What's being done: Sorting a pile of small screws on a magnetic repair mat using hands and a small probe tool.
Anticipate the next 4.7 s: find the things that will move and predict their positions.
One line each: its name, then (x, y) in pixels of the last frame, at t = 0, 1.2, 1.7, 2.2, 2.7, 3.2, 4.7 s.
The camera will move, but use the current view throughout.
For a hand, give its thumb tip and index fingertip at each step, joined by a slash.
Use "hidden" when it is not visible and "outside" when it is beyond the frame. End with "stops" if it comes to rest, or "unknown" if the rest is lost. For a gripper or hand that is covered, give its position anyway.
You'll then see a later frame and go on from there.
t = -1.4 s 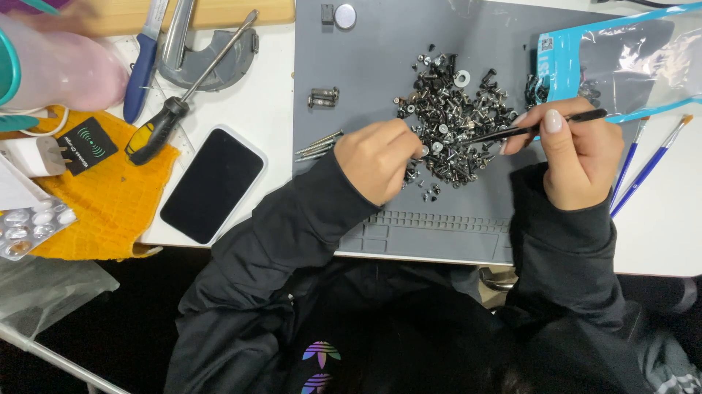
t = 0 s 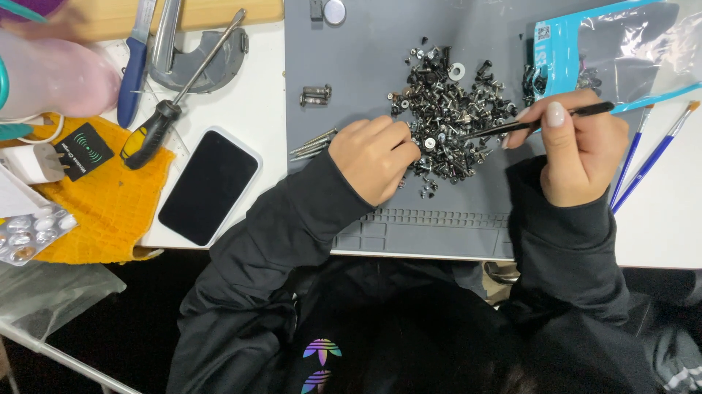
black tweezers: (537, 123) (573, 106) (557, 90) (543, 90) (547, 90) (543, 88) (553, 64)
left hand: (399, 145)/(405, 158) (418, 154)/(436, 154) (422, 154)/(434, 155) (414, 148)/(422, 161) (410, 147)/(417, 165) stops
right hand: (552, 105)/(526, 117) (595, 90)/(562, 100) (577, 92)/(551, 85) (548, 90)/(540, 89) (553, 91)/(547, 89) (548, 89)/(543, 89) (564, 53)/(558, 60)

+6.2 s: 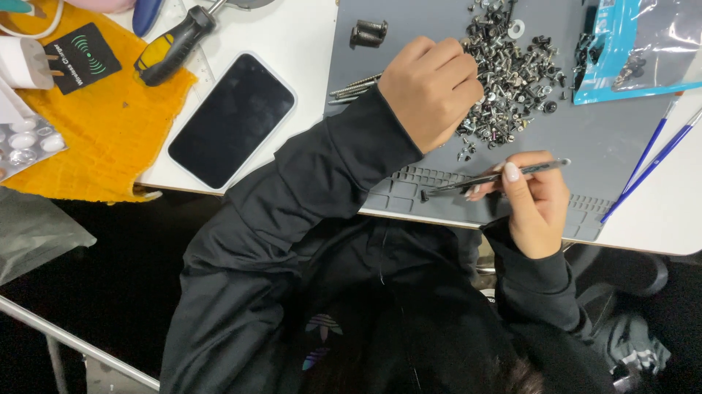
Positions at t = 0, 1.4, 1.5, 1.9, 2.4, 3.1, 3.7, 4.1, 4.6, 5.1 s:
black tweezers: (499, 177) (558, 91) (557, 92) (556, 91) (593, 85) (469, 153) (592, 93) (609, 46) (614, 64) (639, 61)
small black screw: hidden hidden hidden hidden (498, 102) (427, 190) stops
left hand: (460, 76)/(457, 99) (438, 60)/(434, 68) (437, 59)/(434, 68) (441, 57)/(433, 70) (443, 52)/(435, 65) (444, 61)/(441, 64) (448, 60)/(445, 63) (455, 77)/(479, 47) (459, 71)/(470, 72) (452, 79)/(467, 70)
right hand: (511, 167)/(507, 172) (555, 87)/(535, 82) (557, 89)/(537, 84) (550, 86)/(532, 83) (590, 76)/(566, 82) (468, 149)/(454, 157) (602, 79)/(582, 90) (615, 40)/(601, 35) (622, 52)/(595, 60) (642, 49)/(613, 57)

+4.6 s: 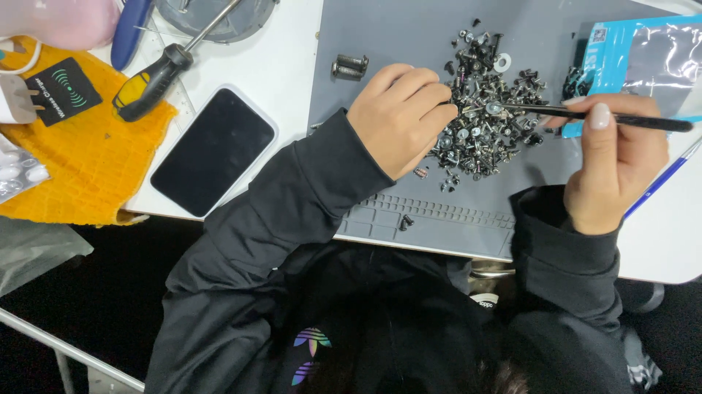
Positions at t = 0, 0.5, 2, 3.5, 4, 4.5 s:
black tweezers: (592, 115) (619, 112) (554, 140) (577, 145) (585, 138) (565, 146)
left hand: (439, 110)/(450, 112) (432, 115)/(447, 109) (425, 122)/(424, 135) (427, 158)/(423, 163) (416, 111)/(413, 132) (424, 126)/(414, 147)
right hand: (599, 106)/(576, 106) (620, 103)/(595, 103) (560, 131)/(539, 134) (573, 134)/(553, 145) (584, 127)/(563, 134) (562, 140)/(544, 141)

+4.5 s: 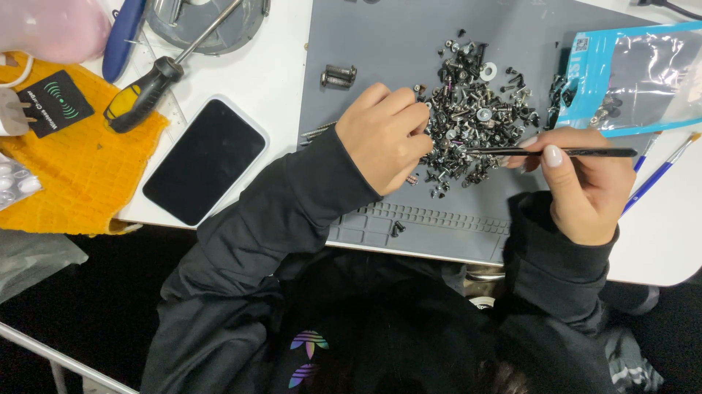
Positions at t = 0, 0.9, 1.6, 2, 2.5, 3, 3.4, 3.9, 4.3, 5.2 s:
black tweezers: (551, 152) (513, 163) (455, 204) (491, 187) (532, 161) (521, 160) (529, 155) (535, 145) (524, 136) (532, 133)
small black screw: hidden (443, 161) (406, 226) stops
left hand: (414, 134)/(405, 154) (412, 134)/(404, 149) (416, 127)/(409, 143) (416, 125)/(407, 143) (400, 109)/(397, 129) (391, 109)/(389, 130) (394, 118)/(391, 137) stops
right hand: (547, 147)/(531, 147) (502, 160)/(491, 162) (455, 209)/(445, 208) (479, 188)/(472, 188) (520, 158)/(511, 158) (514, 156)/(501, 156) (522, 149)/(511, 147) (530, 143)/(521, 138) (527, 137)/(517, 129) (531, 132)/(521, 123)

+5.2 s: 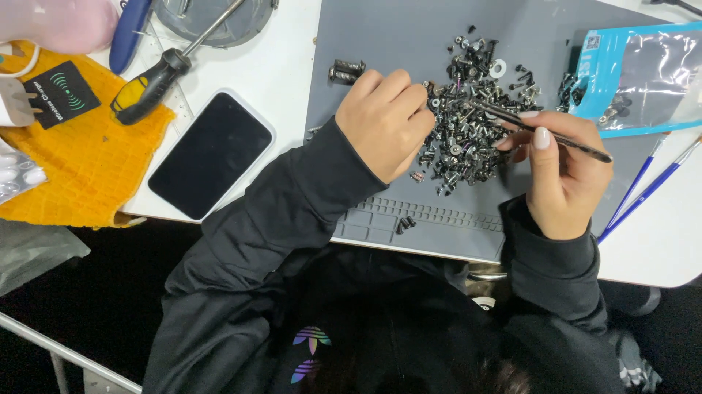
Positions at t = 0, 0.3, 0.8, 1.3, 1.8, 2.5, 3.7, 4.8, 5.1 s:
black tweezers: (542, 131) (532, 124) (551, 118) (539, 102) (584, 120) (587, 126) (590, 161) (536, 177) (472, 200)
small black screw: hidden hidden hidden hidden hidden hidden (516, 148) (448, 193) (418, 230)
right hand: (541, 130)/(531, 121) (541, 126)/(528, 114) (560, 117)/(545, 112) (554, 111)/(541, 96) (604, 114)/(578, 116) (606, 117)/(575, 130) (586, 158)/(575, 153) (522, 177)/(521, 174) (465, 202)/(457, 201)

